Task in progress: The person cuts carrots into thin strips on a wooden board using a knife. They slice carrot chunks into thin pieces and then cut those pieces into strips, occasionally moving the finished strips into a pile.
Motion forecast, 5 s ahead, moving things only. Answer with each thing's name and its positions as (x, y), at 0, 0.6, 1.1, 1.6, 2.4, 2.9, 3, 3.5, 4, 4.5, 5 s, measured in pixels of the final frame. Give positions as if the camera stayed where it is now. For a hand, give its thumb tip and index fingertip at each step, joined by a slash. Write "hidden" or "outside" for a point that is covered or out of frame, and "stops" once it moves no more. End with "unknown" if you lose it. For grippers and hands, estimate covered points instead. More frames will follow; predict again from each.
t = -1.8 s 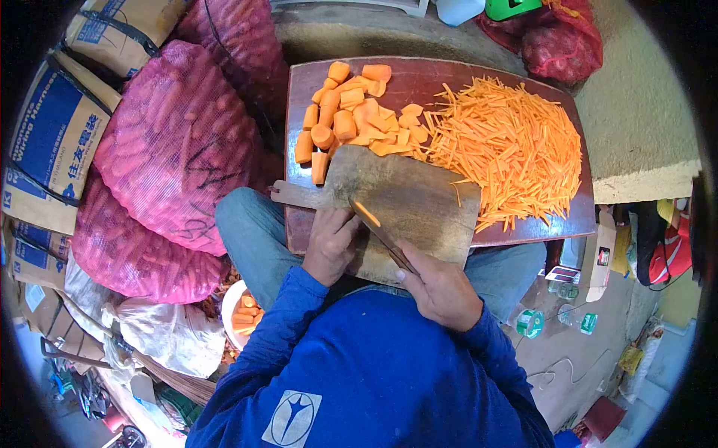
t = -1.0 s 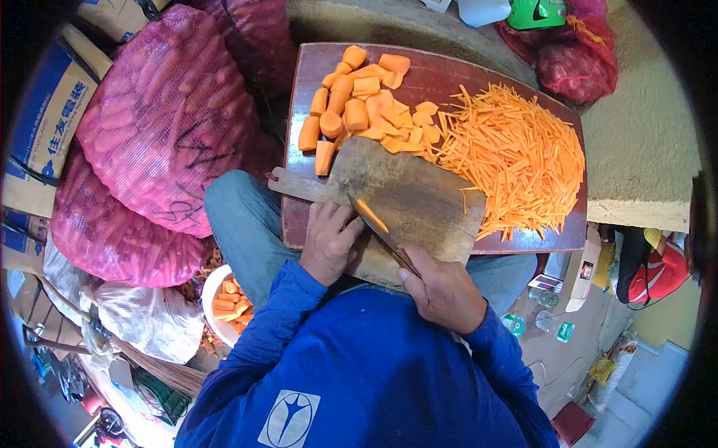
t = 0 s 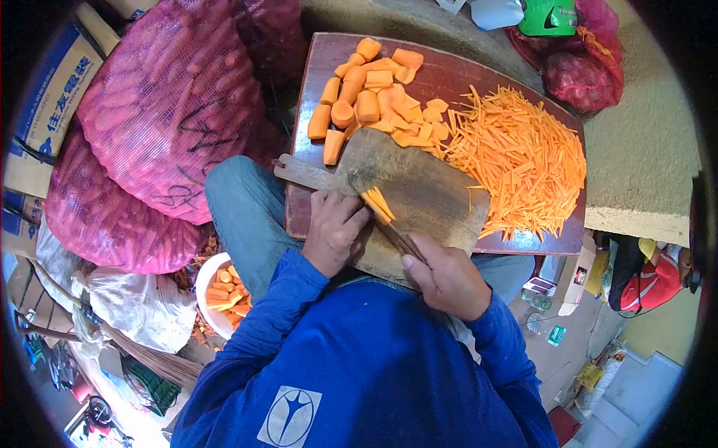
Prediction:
knife with wooden handle: (395, 233) (387, 225) (381, 224) (399, 220) (504, 184) (447, 219) (442, 224) (436, 231) (437, 218) (437, 218) (423, 214)
wooden cutting board: (409, 206) (409, 206) (409, 206) (409, 206) (409, 206) (409, 206) (409, 206) (409, 206) (395, 212) (379, 210) (376, 209)
left hand: (361, 228)/(368, 209) (361, 228)/(365, 212) (358, 229)/(361, 214) (360, 222)/(360, 212) (358, 212)/(358, 211) (367, 212)/(367, 210) (377, 214)/(379, 210) (377, 208)/(379, 194) (371, 266)/(361, 218) (339, 267)/(347, 219) (318, 211)/(309, 176)
right hand: (405, 261)/(406, 237) (397, 261)/(399, 238) (394, 257)/(394, 236) (406, 258)/(403, 239) (513, 214)/(512, 206) (464, 258)/(474, 238) (455, 268)/(467, 246) (444, 272)/(456, 252) (449, 180)/(458, 181) (442, 170)/(453, 178) (431, 218)/(448, 191)

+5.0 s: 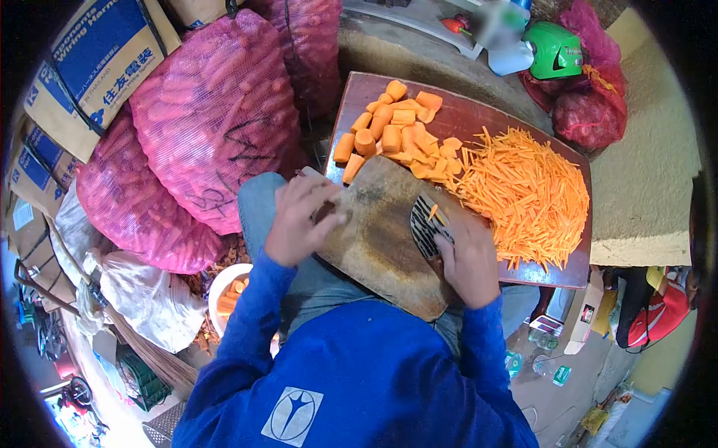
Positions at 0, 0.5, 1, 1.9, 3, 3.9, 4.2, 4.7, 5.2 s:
knife with wooden handle: (434, 237) (438, 244) (445, 248) (492, 233) (457, 242) (417, 264) (413, 251) (417, 261) (415, 255)
carrot slices: hidden hidden hidden hidden (427, 121) (394, 237) (398, 228) stops
left hand: (343, 222)/(339, 190) (374, 164)/(373, 133) (460, 208)/(460, 172) (419, 171)/(424, 152) (427, 133)/(434, 117) (392, 258)/(405, 237) (398, 257)/(410, 236) (402, 252)/(408, 236) (397, 259)/(406, 239)
right hand: (441, 237)/(456, 213) (443, 292)/(455, 260) (447, 288)/(456, 267) (503, 251)/(507, 237) (467, 272)/(473, 253) (431, 300)/(439, 271) (424, 277)/(430, 257) (431, 289)/(434, 266) (424, 281)/(428, 260)

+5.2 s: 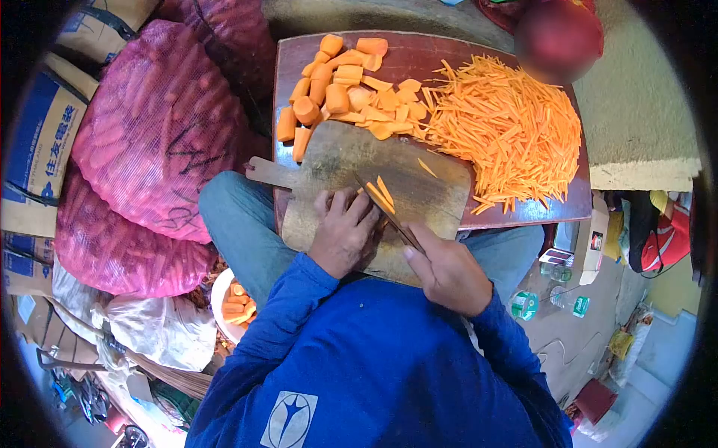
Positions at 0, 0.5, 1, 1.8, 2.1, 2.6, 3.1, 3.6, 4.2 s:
knife with wooden handle: (394, 221) (381, 204) (375, 204) (388, 224) (381, 216) (380, 219) (383, 223) (384, 230) (366, 213)
left hand: (374, 231)/(378, 208) (372, 231)/(376, 208) (369, 229)/(373, 209) (367, 234)/(372, 210) (367, 231)/(370, 211) (363, 232)/(367, 211) (363, 229)/(367, 211) (359, 234)/(362, 216) (358, 232)/(360, 212)
right hand: (405, 255)/(406, 229) (387, 233)/(393, 214) (381, 228)/(390, 213) (392, 250)/(398, 231) (392, 246)/(395, 221) (392, 248)/(394, 225) (394, 254)/(398, 234) (392, 256)/(396, 235) (382, 242)/(387, 223)

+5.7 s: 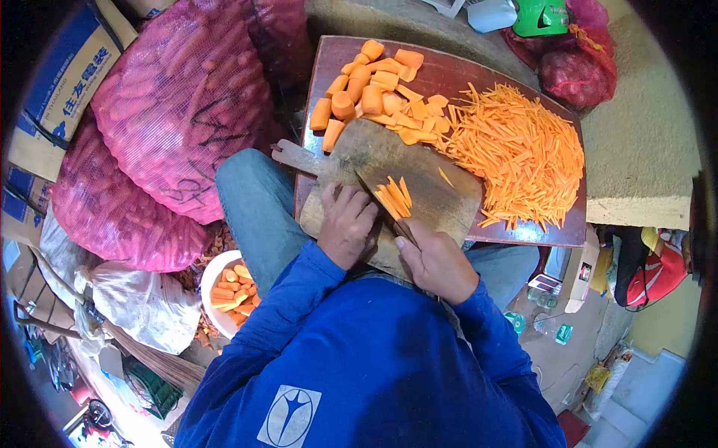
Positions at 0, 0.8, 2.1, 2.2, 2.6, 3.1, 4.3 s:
knife with wooden handle: (389, 216) (391, 219) (515, 178) (523, 176) (515, 207) (472, 223) (445, 232)
left hand: (371, 223)/(376, 206) (372, 220)/(375, 208) (372, 206)/(373, 203) (379, 204)/(379, 200) (513, 187)/(519, 154) (464, 147)/(461, 127) (379, 201)/(390, 176)
right hand: (400, 243)/(403, 227) (403, 248)/(408, 237) (518, 194)/(515, 192) (522, 198)/(527, 191) (502, 233)/(516, 229) (469, 257)/(484, 247) (449, 257)/(450, 236)

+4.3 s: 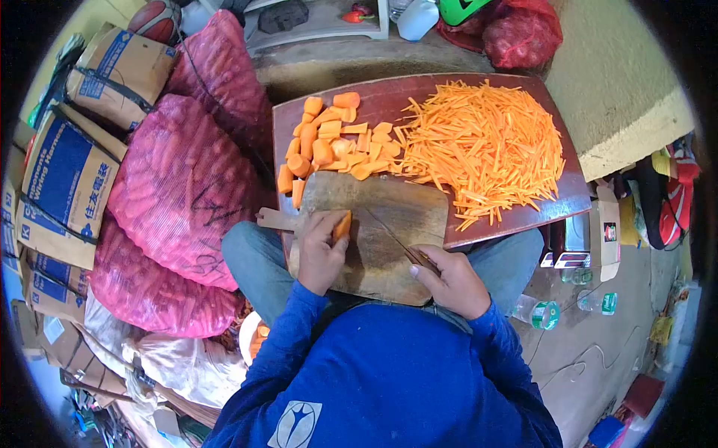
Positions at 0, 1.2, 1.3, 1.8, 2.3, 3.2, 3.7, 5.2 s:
knife with wooden handle: (404, 249) (370, 236) (374, 240) (376, 242) (374, 244) (375, 253) (372, 261) (345, 248)
carrot slices: (342, 226) (357, 232) (357, 232) (361, 230) (363, 231) (343, 235) (349, 240) (342, 238)
left hand: (345, 238)/(345, 214) (363, 249)/(368, 232) (362, 247)/(367, 230) (362, 251)/(366, 232) (360, 250)/(363, 232) (335, 255)/(338, 239) (342, 262)/(346, 246) (344, 262)/(342, 248)
right hand: (412, 271)/(413, 251) (384, 267)/(389, 252) (387, 271)/(393, 258) (385, 267)/(389, 252) (382, 267)/(389, 256) (388, 277)/(389, 265) (384, 281)/(388, 273) (358, 271)/(369, 263)

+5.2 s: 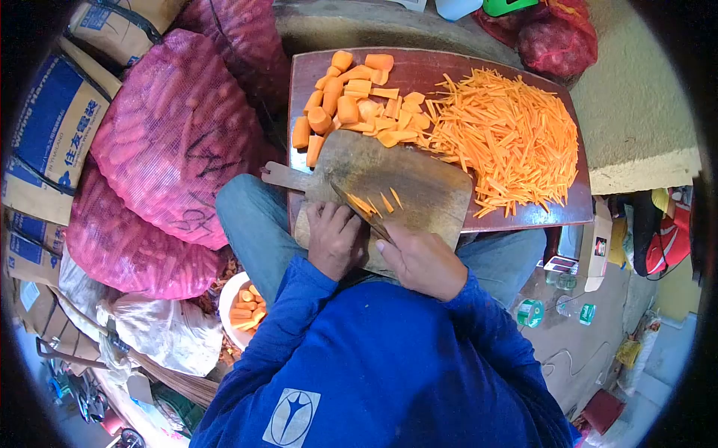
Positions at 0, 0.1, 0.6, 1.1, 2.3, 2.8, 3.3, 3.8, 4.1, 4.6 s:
knife with wooden handle: (368, 218) (375, 223) (375, 229) (396, 224) (401, 230) (478, 174) (434, 204) (424, 197) (438, 210) (438, 210)
carrot slices: (361, 206) (362, 208) (366, 211) (389, 202) (395, 202) hidden hidden hidden hidden hidden
left hand: (359, 233)/(361, 217) (359, 232)/(362, 215) (356, 233)/(357, 216) (354, 216)/(356, 209) (343, 188)/(340, 173) (350, 193)/(348, 178) stops
right hand: (381, 246)/(391, 238) (385, 249)/(395, 241) (387, 254)/(395, 245) (409, 263)/(419, 244) (408, 246)/(413, 242) (482, 209)/(494, 190) (430, 241)/(438, 215) (418, 204)/(425, 183) (490, 185)/(497, 174) (473, 345)/(461, 349)

